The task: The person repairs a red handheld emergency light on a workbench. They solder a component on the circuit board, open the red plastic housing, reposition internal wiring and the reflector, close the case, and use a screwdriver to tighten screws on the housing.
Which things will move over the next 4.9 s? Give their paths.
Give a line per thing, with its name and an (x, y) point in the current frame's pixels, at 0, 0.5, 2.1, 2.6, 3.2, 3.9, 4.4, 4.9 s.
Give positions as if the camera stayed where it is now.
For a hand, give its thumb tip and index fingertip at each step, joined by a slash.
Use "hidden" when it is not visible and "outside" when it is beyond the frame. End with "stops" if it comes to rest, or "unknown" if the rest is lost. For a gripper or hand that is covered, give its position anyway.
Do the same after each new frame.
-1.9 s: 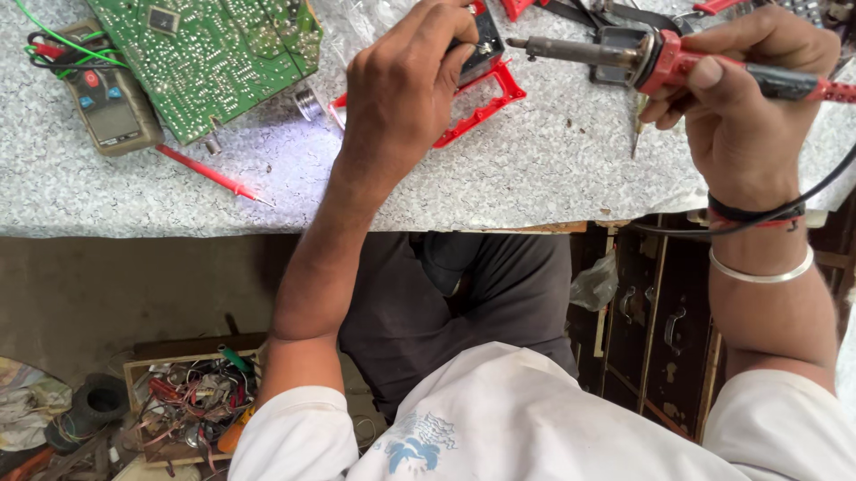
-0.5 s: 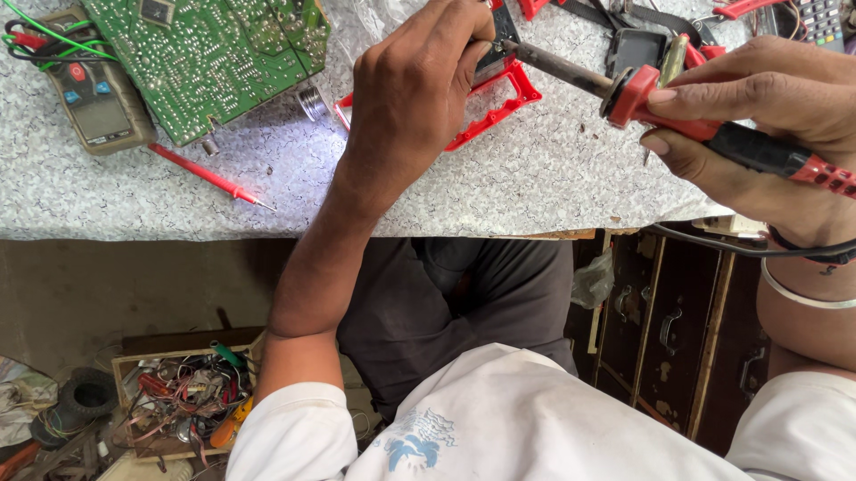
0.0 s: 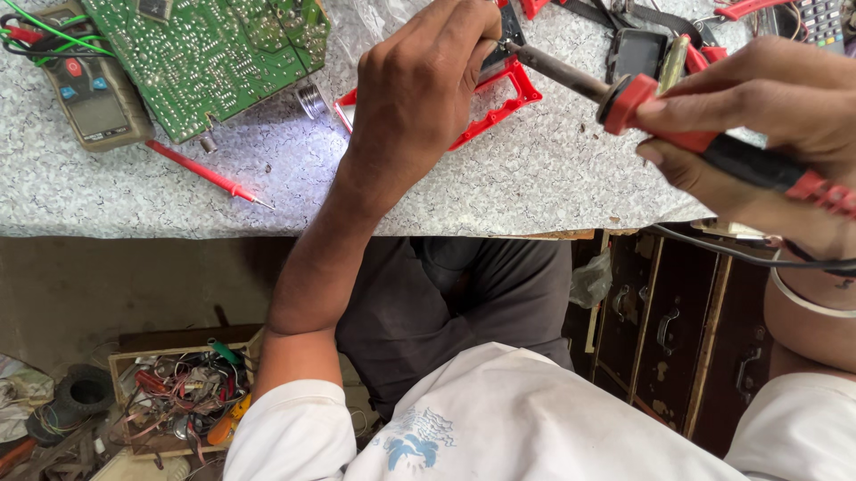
red emergency light body with reflector: (486, 92) (493, 97) (508, 98) (485, 83) (441, 84) (443, 108) stops
black rectangular battery: (504, 33) (511, 35) (523, 37) (498, 20) (486, 47) (480, 78) (482, 78) (485, 73)
left hand: (491, 32)/(480, 37) (506, 30)/(490, 41) (512, 35)/(497, 36) (482, 25)/(470, 16) (381, 131)/(366, 110) (432, 155)/(362, 73) (434, 156)/(376, 96) (436, 158)/(381, 100)
right hand: (648, 155)/(651, 119) (666, 155)/(674, 115) (763, 106)/(797, 69) (487, 89)/(487, 3) (490, 88)/(499, 29) (476, 144)/(479, 133) (472, 135)/(482, 127) (448, 168)/(461, 141)

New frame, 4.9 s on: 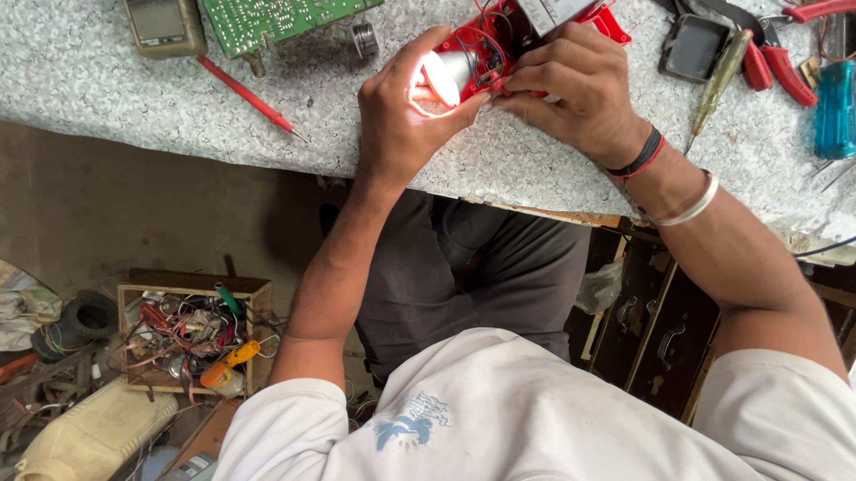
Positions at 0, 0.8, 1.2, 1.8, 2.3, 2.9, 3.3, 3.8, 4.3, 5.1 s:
red emergency light body with reflector: (506, 43) (511, 44) (509, 44) (512, 40) (514, 66) (517, 78) (515, 70) (528, 67) stops
black rectangular battery: (551, 12) (558, 10) (558, 10) (562, 5) (540, 41) hidden hidden hidden hidden (556, 46)
left hand: (484, 98)/(443, 26) (487, 98)/(451, 28) (487, 101)/(451, 28) (487, 98)/(454, 28) (487, 117)/(441, 29) (496, 97)/(490, 75) unknown
right hand: (494, 112)/(514, 83) (490, 118)/(517, 86) (501, 114)/(517, 77) (499, 121)/(521, 80) (517, 111)/(513, 115) (544, 95)/(544, 99) (526, 93)/(528, 101) (508, 107)/(518, 109) (499, 114)/(521, 109) (493, 118)/(510, 109)

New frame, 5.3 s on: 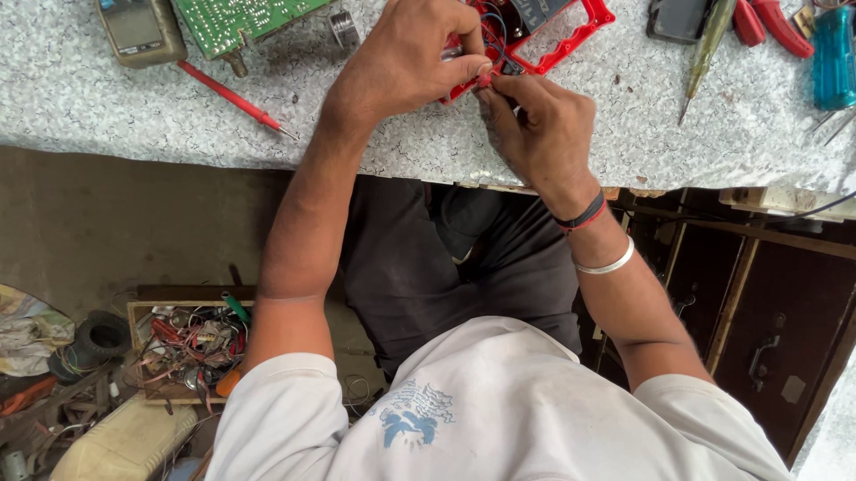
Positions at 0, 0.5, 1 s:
red emergency light body with reflector: (511, 37) (510, 32) (486, 16)
black rectangular battery: (538, 11) outside hidden
left hand: (485, 66)/(467, 54) (475, 65)/(455, 38) outside
right hand: (482, 94)/(500, 89) (588, 20)/(605, 42) unknown

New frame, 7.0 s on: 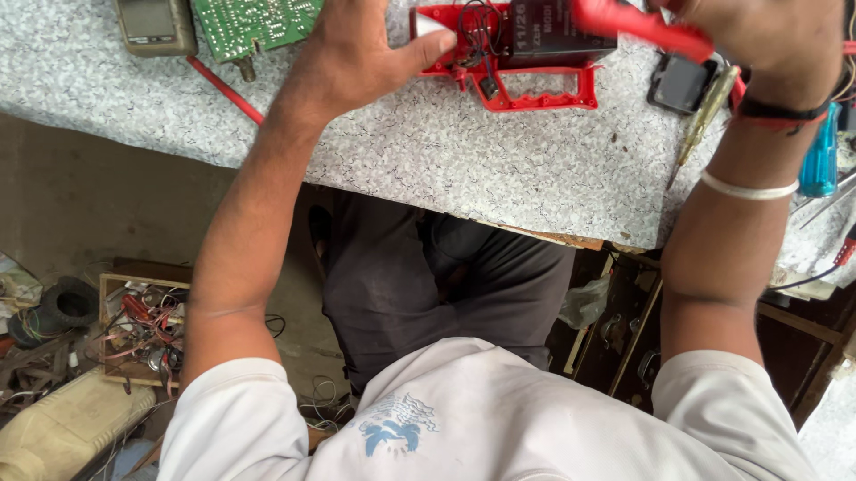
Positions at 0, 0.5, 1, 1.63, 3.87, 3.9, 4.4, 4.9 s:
red emergency light body with reflector: hidden (507, 49) (484, 50) (480, 56) (533, 72) (531, 69) (519, 69) (520, 88)
red plastic housing cover: hidden outside outside outside (651, 9) outside outside (523, 52)

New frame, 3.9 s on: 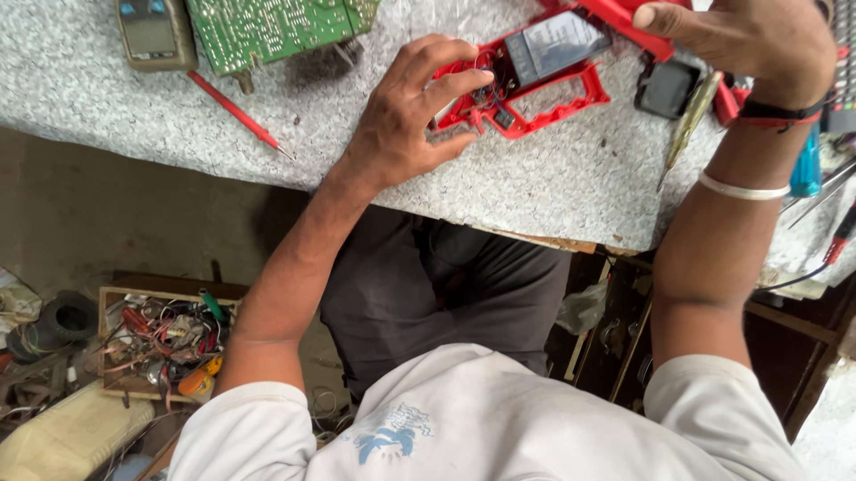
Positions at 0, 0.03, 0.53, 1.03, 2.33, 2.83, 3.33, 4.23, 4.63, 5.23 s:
red emergency light body with reflector: (519, 80) (518, 77) (506, 78) (507, 95) (516, 93) (513, 92) (516, 81) (519, 96) (522, 93) (544, 82)
red plastic housing cover: (629, 19) (625, 10) outside (503, 60) (514, 66) (506, 69) (512, 73) (529, 110) (527, 112) (566, 92)
left hand: (473, 134)/(487, 79) (474, 135)/(486, 73) (454, 142)/(419, 28) (454, 137)/(417, 29) (458, 134)/(426, 26) (455, 135)/(433, 40) (455, 139)/(440, 52) (460, 157)/(444, 66) (457, 153)/(438, 67) (485, 149)/(471, 57)
right hand: (658, 20)/(670, 3) (660, 15)/outside (649, 19)/outside (564, 86)/(546, 7) (567, 88)/(563, 20) unknown

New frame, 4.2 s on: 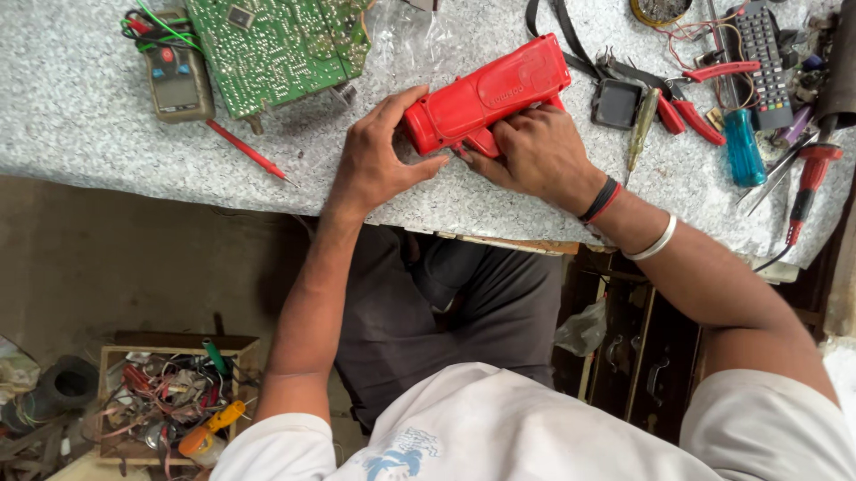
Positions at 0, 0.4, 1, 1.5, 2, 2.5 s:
red emergency light body with reflector: (487, 107) (489, 104) (506, 96) (500, 98) (505, 100) (503, 104)
red plastic housing cover: (487, 96) (489, 95) (506, 87) (500, 88) (505, 91) (503, 96)
left hand: (443, 161)/(423, 86) (441, 157)/(418, 85) (464, 155)/(445, 83) (515, 23)/outside unknown
right hand: (470, 159)/(508, 148) (464, 160)/(509, 155) (476, 157)/(512, 147) (482, 151)/(520, 141) (491, 152)/(530, 145) (493, 153)/(529, 143)

